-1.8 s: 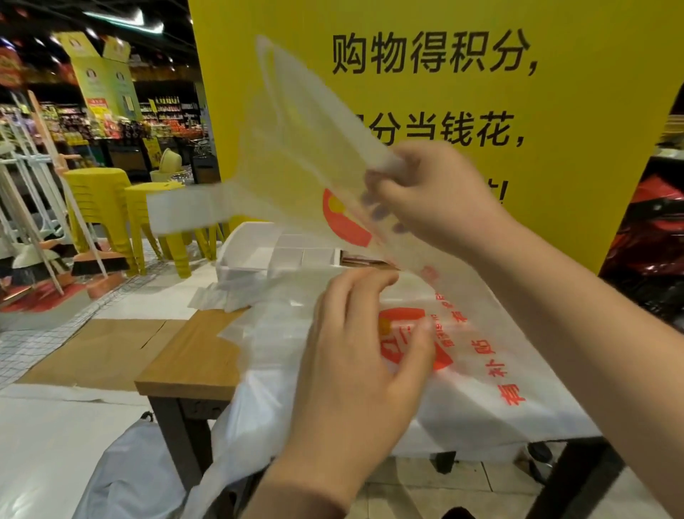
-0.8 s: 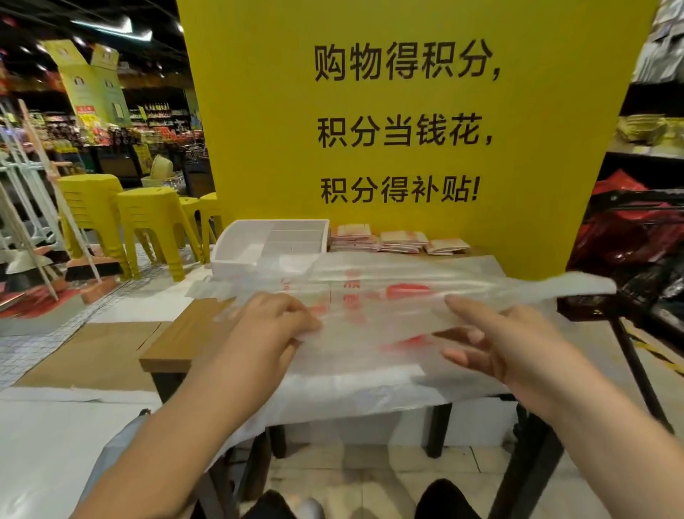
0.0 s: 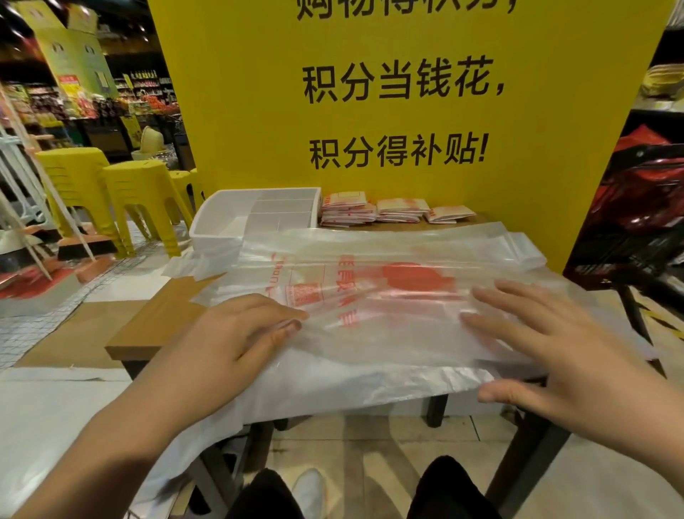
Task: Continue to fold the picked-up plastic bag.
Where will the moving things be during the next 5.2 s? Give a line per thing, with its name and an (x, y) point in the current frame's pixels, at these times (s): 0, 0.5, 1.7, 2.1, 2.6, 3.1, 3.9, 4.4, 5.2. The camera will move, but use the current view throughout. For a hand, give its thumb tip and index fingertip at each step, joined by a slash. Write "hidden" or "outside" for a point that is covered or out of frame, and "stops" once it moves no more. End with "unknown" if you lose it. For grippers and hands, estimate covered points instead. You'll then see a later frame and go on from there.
translucent plastic bag with red print: (395, 300) (383, 302) (385, 284) (385, 280) (370, 286) (381, 286) stops
left hand: (292, 324)/(309, 316) (280, 339)/(301, 326) (233, 302)/(214, 332) (219, 289)/(211, 323) (303, 334)/(318, 299) (338, 317)/(340, 321) (315, 318)/(317, 318) (313, 316)/(311, 323) (314, 318)/(333, 304)
right hand: (481, 392)/(463, 314) (465, 347)/(435, 335) (532, 279)/(556, 292) (552, 275)/(557, 269) (529, 268)/(504, 263) (523, 339)/(505, 313) (584, 319)/(553, 313) (587, 301)/(548, 292) (419, 302)/(409, 299)

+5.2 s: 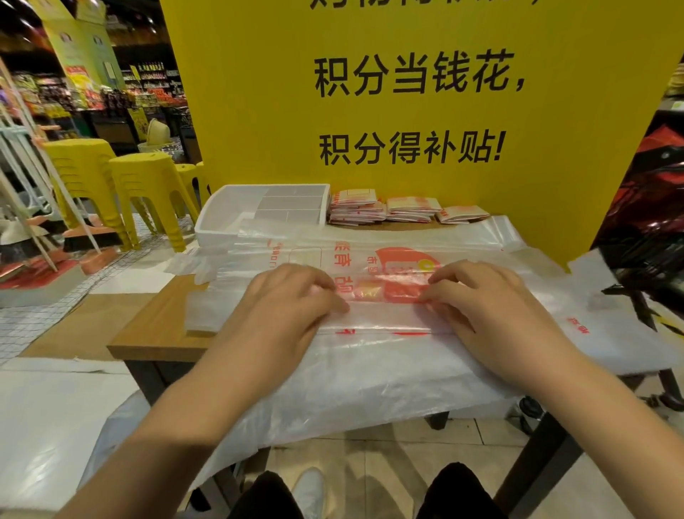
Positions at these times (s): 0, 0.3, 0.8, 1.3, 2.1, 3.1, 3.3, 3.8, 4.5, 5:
translucent plastic bag with red print: (390, 289) (388, 292) (389, 288) (384, 283) (376, 274) (375, 276) (387, 272) stops
left hand: (323, 321)/(343, 307) (318, 336)/(341, 308) (303, 336)/(313, 301) (298, 310)/(317, 298) (302, 268)/(302, 268) (342, 319)/(356, 290) (341, 321)/(354, 289) (340, 322)/(352, 290) (335, 312)/(348, 281) (316, 310)/(312, 276)
right hand: (434, 308)/(423, 303) (432, 327)/(406, 305) (487, 333)/(460, 290) (439, 312)/(430, 308) (422, 270)/(423, 273) (381, 300)/(364, 272) (409, 300)/(392, 272) (499, 288)/(489, 268) (408, 305)/(393, 278) (463, 302)/(453, 274)

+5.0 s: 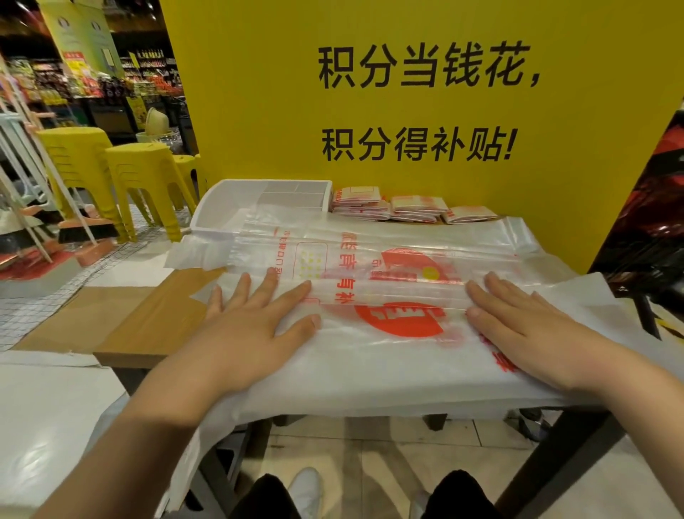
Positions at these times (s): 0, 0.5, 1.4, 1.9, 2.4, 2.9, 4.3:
translucent plastic bag with red print: (390, 278) (388, 276) (379, 297) (386, 294) stops
left hand: (317, 317)/(313, 279) (321, 310)/(318, 278) (307, 289)/(317, 275) (349, 324)/(361, 283) (352, 330)/(357, 289) (316, 307)/(319, 277) (289, 280)/(314, 275)
right hand: (473, 312)/(461, 280) (441, 309)/(430, 261) (438, 295)/(424, 286) (427, 282)/(414, 274) (369, 326)/(363, 286) (453, 307)/(429, 279) (462, 296)/(446, 292)

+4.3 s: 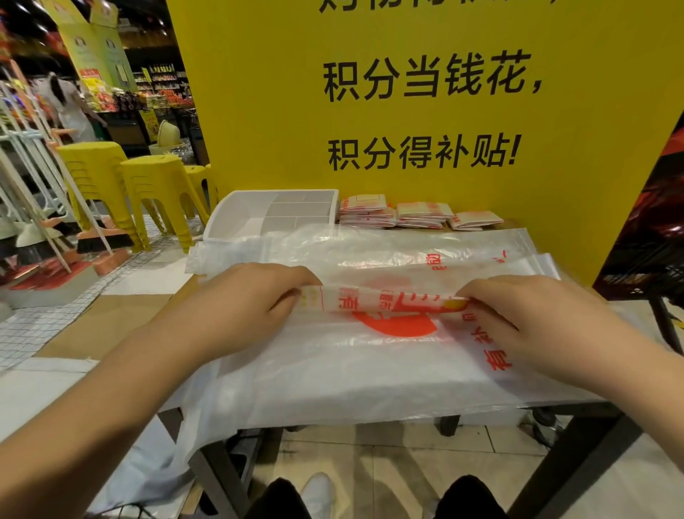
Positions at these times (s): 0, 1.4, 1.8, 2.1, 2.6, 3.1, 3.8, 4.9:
translucent plastic bag with red print: (390, 300) (385, 291) (380, 295) (393, 297) (394, 294) (381, 278) (452, 302) (442, 406)
left hand: (298, 289)/(322, 283) (338, 303)/(340, 272) (341, 310)/(342, 274) (301, 303)/(303, 277) (310, 309)/(304, 275) (307, 272)/(314, 272) (465, 396)/(431, 306) (436, 501)/(455, 474)
right hand: (466, 303)/(450, 299) (440, 276)/(435, 272) (383, 310)/(375, 279) (466, 303)/(450, 277) (474, 306)/(478, 273) (422, 287)/(423, 274) (436, 229)/(426, 234) (464, 510)/(449, 481)

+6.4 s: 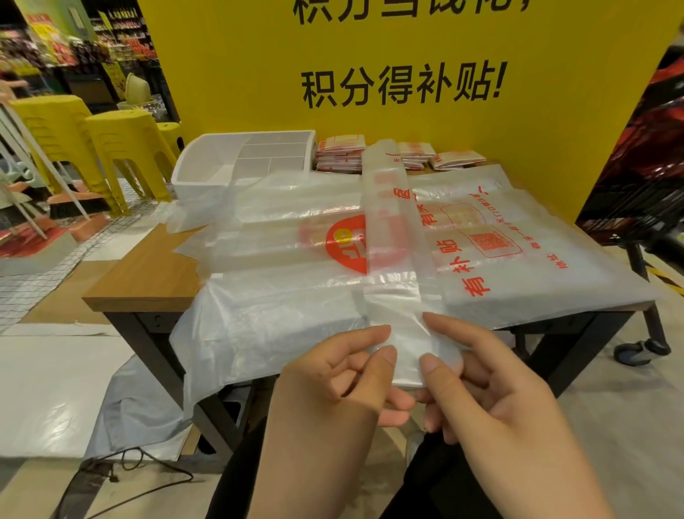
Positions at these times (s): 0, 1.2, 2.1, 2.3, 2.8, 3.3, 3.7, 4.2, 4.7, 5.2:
translucent plastic bag with red print: (395, 278) (392, 290) (392, 250) (397, 248) (397, 250) (386, 246) (380, 240) (378, 239) (383, 240) (382, 230)
left hand: (397, 349)/(400, 327) (348, 366)/(388, 322) (372, 296)/(371, 282) (364, 287)/(364, 262) (372, 282)/(376, 273) (378, 291)/(377, 280) (382, 293)/(384, 244) (378, 303)/(379, 256) (389, 313)/(387, 244) (379, 298)/(381, 245)
right hand: (419, 366)/(416, 317) (442, 335)/(429, 285) (413, 299)/(411, 316) (414, 286)/(410, 309) (412, 279)/(430, 270) (412, 293)/(391, 259) (405, 292)/(387, 245) (405, 304)/(396, 263) (391, 326)/(383, 253) (402, 287)/(384, 258)

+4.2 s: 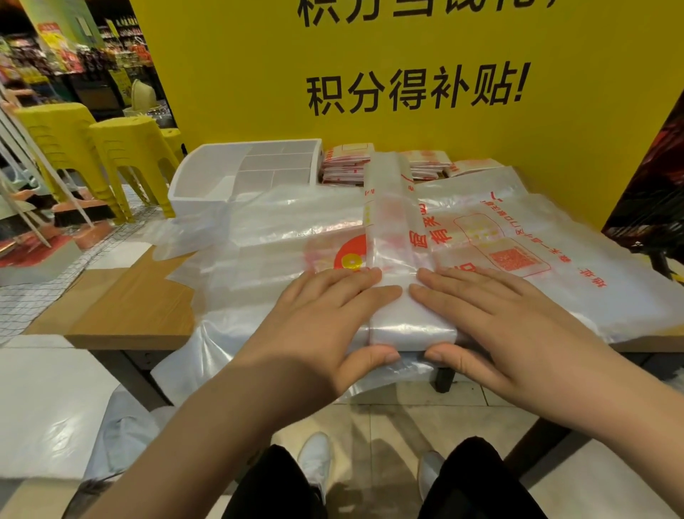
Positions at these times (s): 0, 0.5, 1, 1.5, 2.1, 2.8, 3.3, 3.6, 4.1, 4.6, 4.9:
translucent plastic bag with red print: (395, 268) (403, 273) (401, 261) (406, 279) (399, 268) (394, 259) (388, 268) (385, 268) (388, 269) (392, 258) (392, 268)
left hand: (398, 347)/(396, 286) (413, 363)/(406, 275) (402, 347)/(401, 278) (368, 329)/(385, 314) (372, 311)/(370, 314) (374, 281)/(371, 246) (378, 280)/(379, 275) (389, 292)/(387, 249) (388, 309)/(387, 254) (374, 298)/(364, 232) (324, 286)/(334, 247)
right hand: (429, 345)/(415, 293) (417, 383)/(402, 285) (426, 329)/(403, 292) (422, 346)/(405, 316) (414, 305)/(381, 298) (404, 261)/(415, 264) (406, 267)/(407, 249) (398, 278)/(387, 241) (428, 309)/(401, 248) (405, 309)/(396, 245) (400, 311)/(392, 257)

